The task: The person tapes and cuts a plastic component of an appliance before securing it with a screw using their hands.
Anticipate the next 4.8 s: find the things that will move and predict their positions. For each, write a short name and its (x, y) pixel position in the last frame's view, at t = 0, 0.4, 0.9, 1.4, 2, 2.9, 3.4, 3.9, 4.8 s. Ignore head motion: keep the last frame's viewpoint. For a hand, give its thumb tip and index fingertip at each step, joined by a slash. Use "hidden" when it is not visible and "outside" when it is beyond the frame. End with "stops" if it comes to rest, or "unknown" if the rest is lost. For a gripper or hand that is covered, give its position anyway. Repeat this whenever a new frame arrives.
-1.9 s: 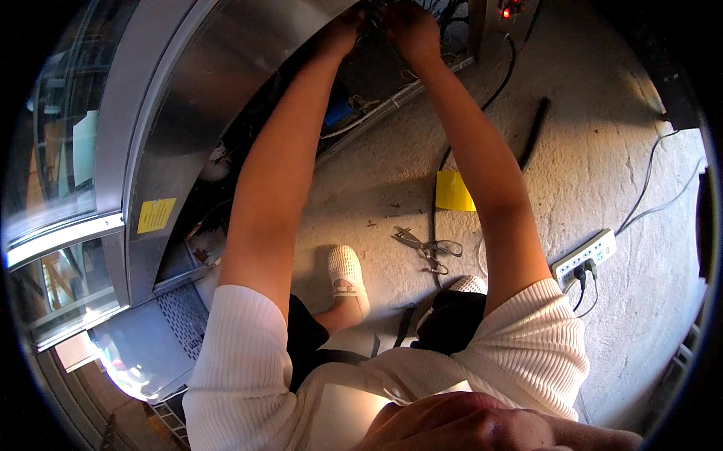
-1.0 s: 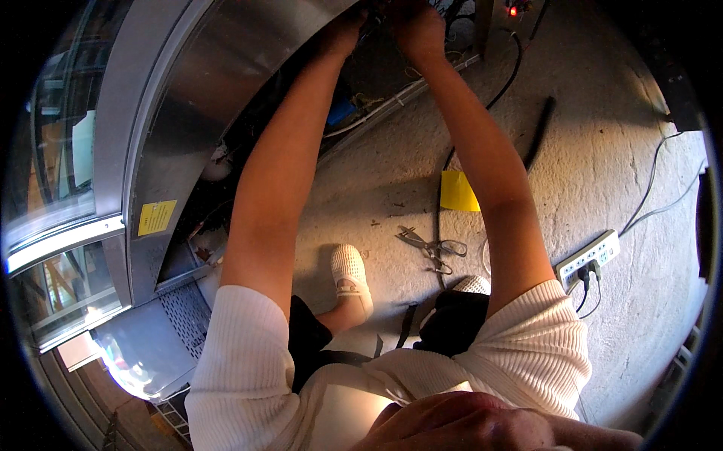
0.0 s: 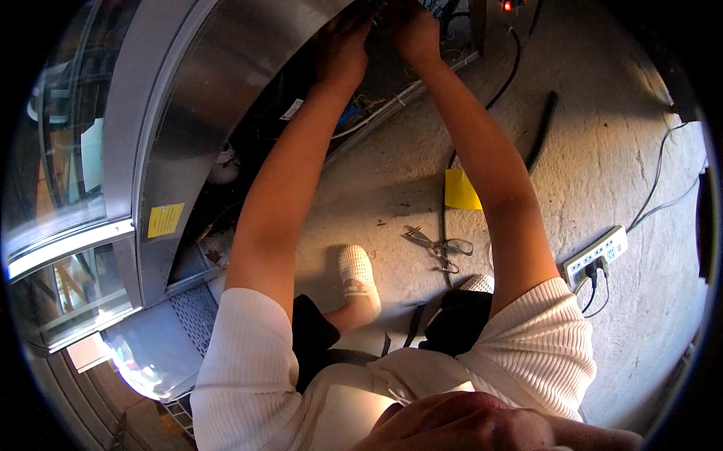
left hand: (355, 33)/(374, 4) (364, 23)/outside (369, 30)/(368, 7) (366, 32)/(360, 17) (367, 31)/(361, 12) (374, 30)/(363, 14) (381, 21)/(371, 13) (383, 30)/(361, 14) (367, 24)/(361, 6)
right hand: (385, 7)/(394, 9) (387, 7)/(396, 14) (395, 13)/(401, 14) (391, 24)/(384, 23) (397, 20)/(400, 27) (383, 20)/(379, 30) (378, 18)/(367, 19) (385, 23)/(388, 29) (388, 41)/(386, 31)

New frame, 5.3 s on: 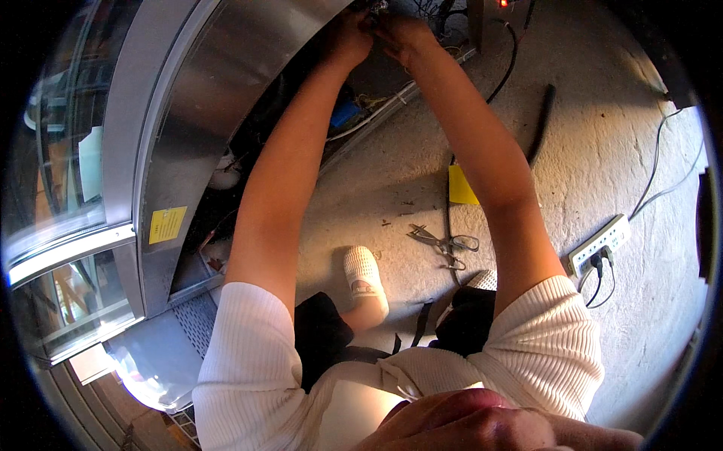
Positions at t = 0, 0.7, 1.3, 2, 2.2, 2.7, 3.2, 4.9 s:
left hand: (359, 21)/(360, 10) (364, 22)/(362, 14) (341, 17)/(333, 15) (354, 16)/(350, 10) (348, 21)/(345, 13) (368, 11)/(363, 9) (354, 13)/(346, 9) (362, 10)/(358, 7)
right hand: (373, 16)/(368, 22) (371, 4)/(353, 8) (394, 11)/(381, 16) (379, 5)/(369, 9) (373, 11)/(366, 14) (384, 7)/(380, 16) (383, 14)/(375, 16) (374, 21)/(373, 17)

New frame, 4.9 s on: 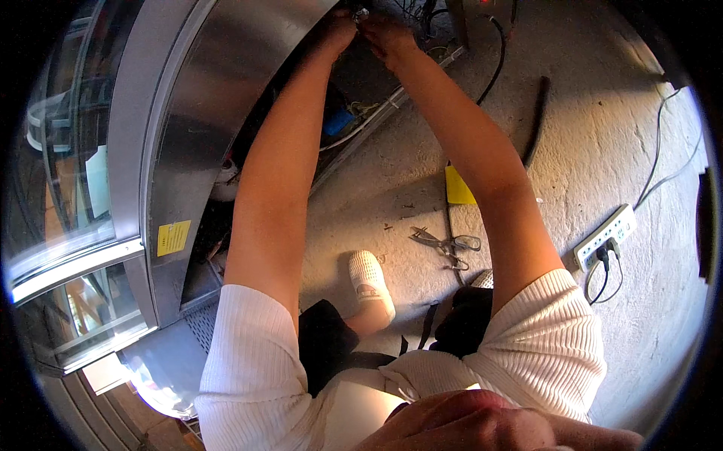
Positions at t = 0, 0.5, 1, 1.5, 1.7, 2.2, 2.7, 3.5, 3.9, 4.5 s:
left hand: (351, 15)/(348, 12) (360, 8)/(343, 4) (367, 0)/(347, 2) (364, 20)/(357, 8) (419, 101)/(419, 83) (412, 311)/(407, 300) (409, 311)/(420, 312) (401, 314)/(403, 312) (405, 313)/(409, 309) (390, 280)/(405, 282)
right hand: (364, 25)/(363, 21) (377, 29)/(373, 19) (366, 28)/(371, 10) (384, 30)/(380, 13) (416, 48)/(413, 36) (542, 163)/(541, 153) (542, 159)/(539, 150) (551, 181)/(548, 177) (511, 255)/(515, 254) (500, 201)/(494, 142)

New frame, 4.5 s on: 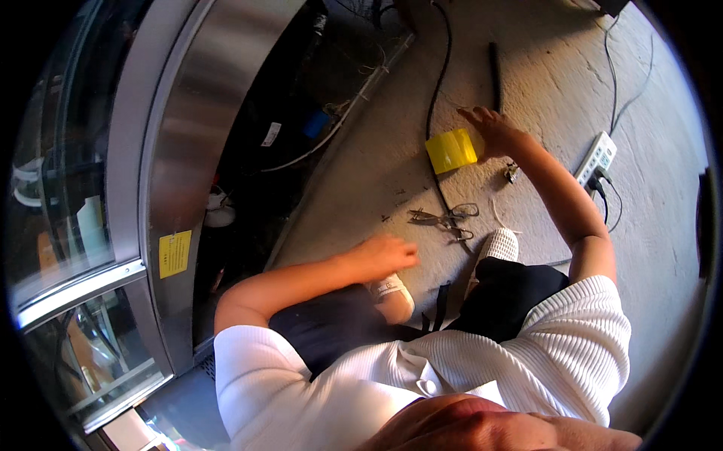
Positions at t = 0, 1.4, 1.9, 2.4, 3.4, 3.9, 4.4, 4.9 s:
left hand: (401, 263)/(416, 261) (305, 24)/(302, 28) (317, 18)/(308, 18) (313, 13)/(297, 11) (303, 17)/(298, 22) (296, 25)/(293, 26) (299, 28)/(296, 28) (302, 29)/(298, 29)
right hand: (482, 162)/(460, 110) (446, 157)/(431, 121) (439, 151)/(423, 124) (333, 22)/(324, 26) (317, 28)/(315, 35) (320, 28)/(317, 34) (316, 31)/(313, 35) (314, 30)/(312, 32)

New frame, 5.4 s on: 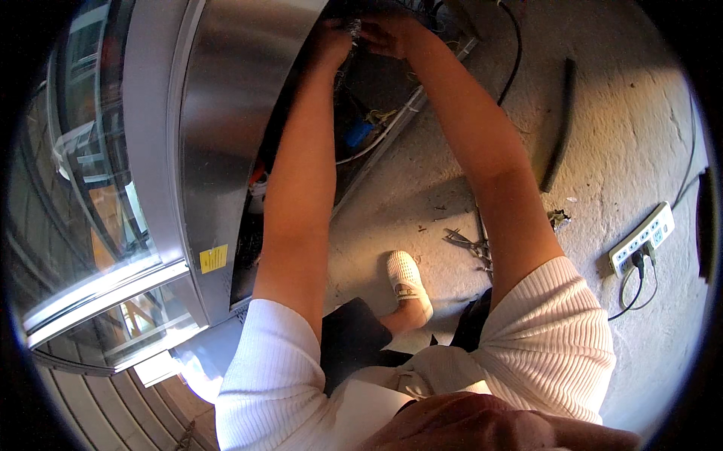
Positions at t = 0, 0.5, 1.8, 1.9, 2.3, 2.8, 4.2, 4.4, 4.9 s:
yellow tape roll: (510, 175) (510, 175) (510, 175) (510, 175) (510, 175) (510, 175) (464, 202) stops
left hand: (353, 25)/(353, 22) (354, 23)/(347, 17) (330, 24)/(332, 23) (322, 28)/(322, 29) (405, 145)/(400, 131) (449, 213)/(451, 202) (442, 195)/(445, 194) (439, 194)/(440, 193) (439, 208)/(448, 190)
right hand: (364, 17)/(358, 17) (362, 15)/(359, 23) (363, 23)/(360, 33) (366, 21)/(360, 32) (403, 8)/(402, 5) (539, 196)/(541, 152) (470, 224)/(455, 181) (470, 225)/(458, 181) (469, 231)/(461, 183)

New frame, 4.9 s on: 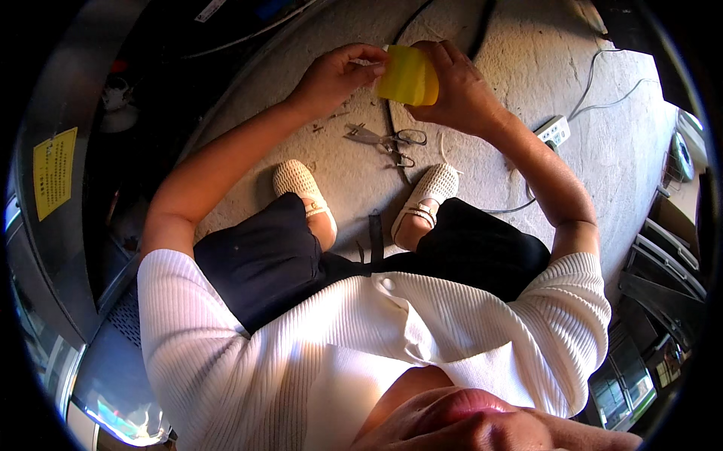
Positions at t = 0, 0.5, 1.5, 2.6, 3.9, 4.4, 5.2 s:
metal scissors: (386, 141) (386, 141) (386, 141) (387, 142) (375, 139) (372, 115) (376, 113)
left hand: (382, 73)/(386, 59) (380, 87)/(381, 62) (344, 84)/(345, 59) (373, 94)/(372, 69) (357, 100)/(354, 75) (350, 101)/(345, 76) (350, 102)/(343, 77)
right hand: (414, 99)/(418, 44) (417, 106)/(421, 49) (433, 111)/(437, 61) (399, 148)/(399, 132) (388, 156)/(363, 169) (375, 132)/(356, 147) (380, 130)/(363, 147)

